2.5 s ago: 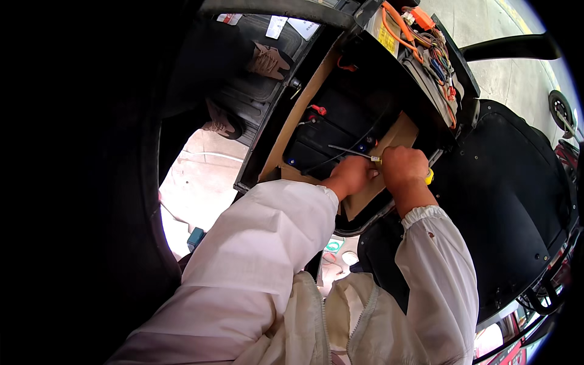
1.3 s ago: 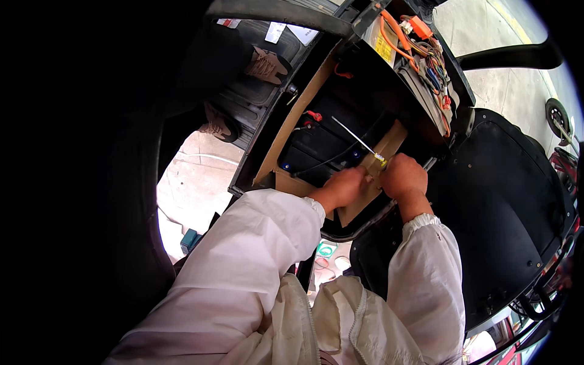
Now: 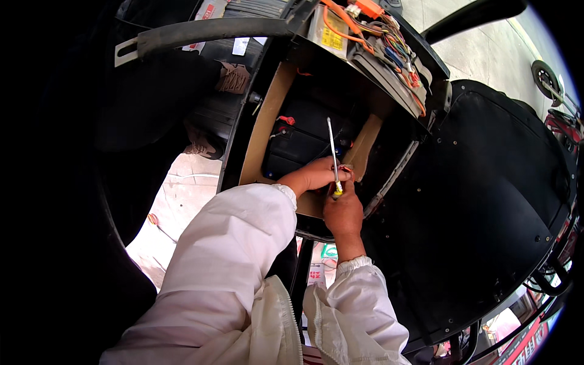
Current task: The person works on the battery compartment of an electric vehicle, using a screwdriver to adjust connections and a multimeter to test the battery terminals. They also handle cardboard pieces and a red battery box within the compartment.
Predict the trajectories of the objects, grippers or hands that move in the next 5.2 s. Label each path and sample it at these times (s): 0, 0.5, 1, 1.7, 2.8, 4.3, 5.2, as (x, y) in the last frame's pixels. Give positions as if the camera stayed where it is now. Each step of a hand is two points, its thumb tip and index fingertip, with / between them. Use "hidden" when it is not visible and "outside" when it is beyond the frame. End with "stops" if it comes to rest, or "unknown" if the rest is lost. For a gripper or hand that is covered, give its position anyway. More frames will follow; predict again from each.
yellow and black screwdriver: (338, 185) (337, 179) (341, 178) (349, 184) (339, 170) (342, 163) (345, 162)
left hand: (353, 177)/(345, 173) (340, 156)/(343, 167) (336, 162)/(334, 161) (331, 152)/(330, 158) (331, 150)/(334, 156) (328, 152)/(328, 152) (329, 154)/(330, 151)
right hand: (332, 194)/(350, 174) (331, 195)/(350, 168) (331, 194)/(341, 173) (332, 185)/(333, 183) (336, 163)/(341, 163) (331, 159)/(334, 158) (333, 160)/(335, 160)

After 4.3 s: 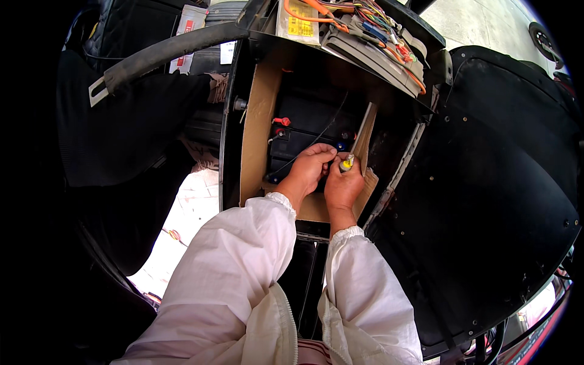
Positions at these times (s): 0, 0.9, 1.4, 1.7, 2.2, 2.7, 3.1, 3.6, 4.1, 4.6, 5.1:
yellow and black screwdriver: (349, 159) (352, 158) (346, 159) (347, 161) (351, 159) (347, 202) (355, 212) (352, 209) (355, 202) (357, 195) (355, 187)
right hand: (337, 156)/(340, 155) (340, 158)/(342, 157) (336, 157)/(340, 156) (336, 159)/(340, 156) (337, 158)/(343, 157) (338, 236)/(356, 206) (352, 245)/(368, 220) (351, 242)/(367, 218) (357, 232)/(373, 209) (358, 229)/(372, 203) (366, 214)/(370, 188)

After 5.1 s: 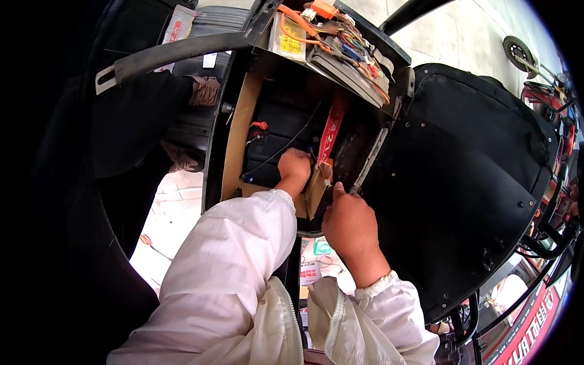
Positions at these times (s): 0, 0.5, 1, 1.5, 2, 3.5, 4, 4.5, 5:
yellow and black screwdriver: (328, 183) (331, 187) (333, 196) (335, 189) (339, 191) (333, 191) (335, 191) (334, 190) (339, 183)
left hand: (306, 152)/(306, 158) (335, 178)/(329, 187) (341, 175)/(338, 189) (341, 176)/(337, 193) (343, 177)/(337, 191) (337, 175)/(331, 188) (339, 173)/(336, 193) (340, 176)/(331, 191) (344, 175)/(337, 192)
right hand: (338, 207)/(341, 185) (341, 197)/(348, 201) (328, 211)/(349, 198) (342, 196)/(353, 203) (351, 201)/(357, 209) (326, 208)/(351, 206) (344, 189)/(348, 210) (348, 197)/(356, 208) (341, 200)/(357, 205)

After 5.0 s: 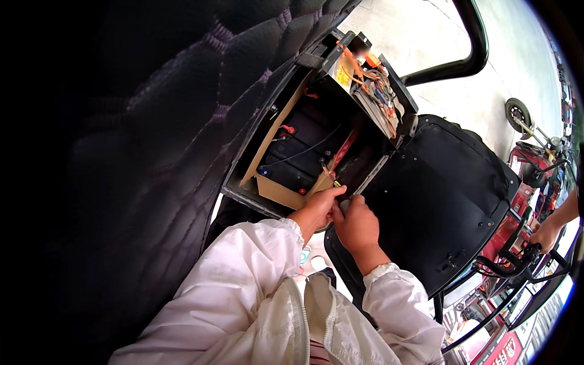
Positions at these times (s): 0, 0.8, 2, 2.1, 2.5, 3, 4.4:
yellow and black screwdriver: (339, 190) (338, 188) (297, 174) (297, 173) (318, 235) (311, 223) (311, 226)
torn cardboard flap with red print: (341, 153) (341, 153) (341, 153) (341, 153) (332, 159) (324, 154) (321, 155)
left hand: (344, 185)/(336, 197) (342, 178)/(344, 191) (313, 182)/(315, 196) (306, 177)/(308, 192) (317, 199)/(300, 194) (304, 198)/(288, 200) (320, 190)/(309, 187)
right hand: (340, 203)/(351, 210) (338, 191)/(341, 192) (288, 213)/(300, 197) (287, 214)/(302, 195) (306, 234)/(304, 243) (301, 231)/(303, 234) (301, 231)/(305, 220)

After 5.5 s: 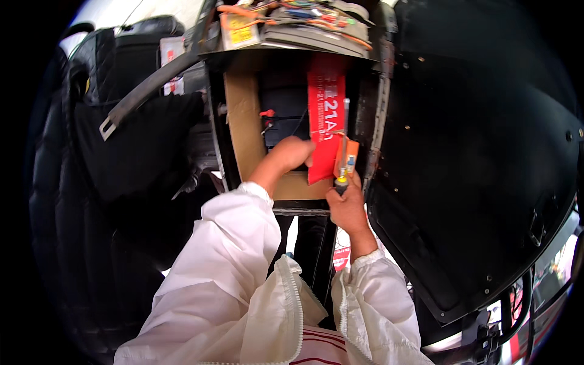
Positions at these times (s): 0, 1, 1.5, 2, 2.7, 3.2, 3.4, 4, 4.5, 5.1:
yellow and black screwdriver: (342, 176) (343, 169) (347, 167) (350, 192) (342, 222) (335, 225) (333, 226) (347, 226) (345, 226) (340, 224)
orange battery wire: hidden (336, 188) (333, 180) (330, 172) stops
left hand: (317, 145)/(310, 160) (328, 200)/(332, 191) (329, 174)/(325, 171) (324, 169)/(325, 167) (307, 164)/(313, 160) (302, 160)/(309, 160) (305, 164)/(312, 162) (318, 168)/(318, 168) (312, 165)/(316, 162) (313, 163)/(316, 159)
right hand: (332, 189)/(339, 162) (342, 184)/(343, 169) (344, 183)/(353, 157) (342, 209)/(352, 193) (345, 247)/(352, 229) (339, 251)/(349, 227) (333, 253)/(339, 234) (351, 252)/(360, 234) (351, 255)/(358, 233) (345, 247)/(349, 233)

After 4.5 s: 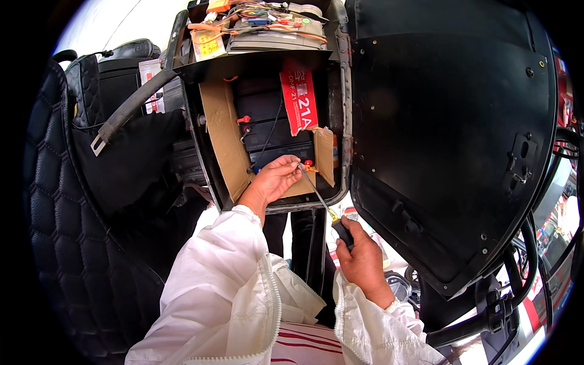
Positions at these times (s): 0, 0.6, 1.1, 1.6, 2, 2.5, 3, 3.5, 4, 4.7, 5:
yellow and black screwdriver: (332, 214) (327, 214) (338, 217) (334, 206) (328, 204) (325, 206) (322, 200) (320, 197) (326, 203) (321, 196) (326, 195)
left hand: (294, 163)/(297, 160) (295, 161)/(298, 157) (310, 170)/(311, 171) (306, 171)/(308, 169) (303, 166)/(302, 165) (301, 165)/(301, 166) (303, 166)/(303, 167) (305, 165)/(304, 166) (319, 174)/(316, 188) (333, 185)/(325, 199) (337, 183)/(332, 202)
right hand: (342, 243)/(346, 220) (336, 236)/(337, 222) (345, 238)/(351, 221) (341, 225)/(346, 212) (331, 222)/(340, 210) (326, 226)/(337, 213) (320, 229)/(330, 206) (322, 226)/(328, 202) (335, 206)/(325, 208) (326, 212)/(335, 206) (335, 204)/(341, 210)

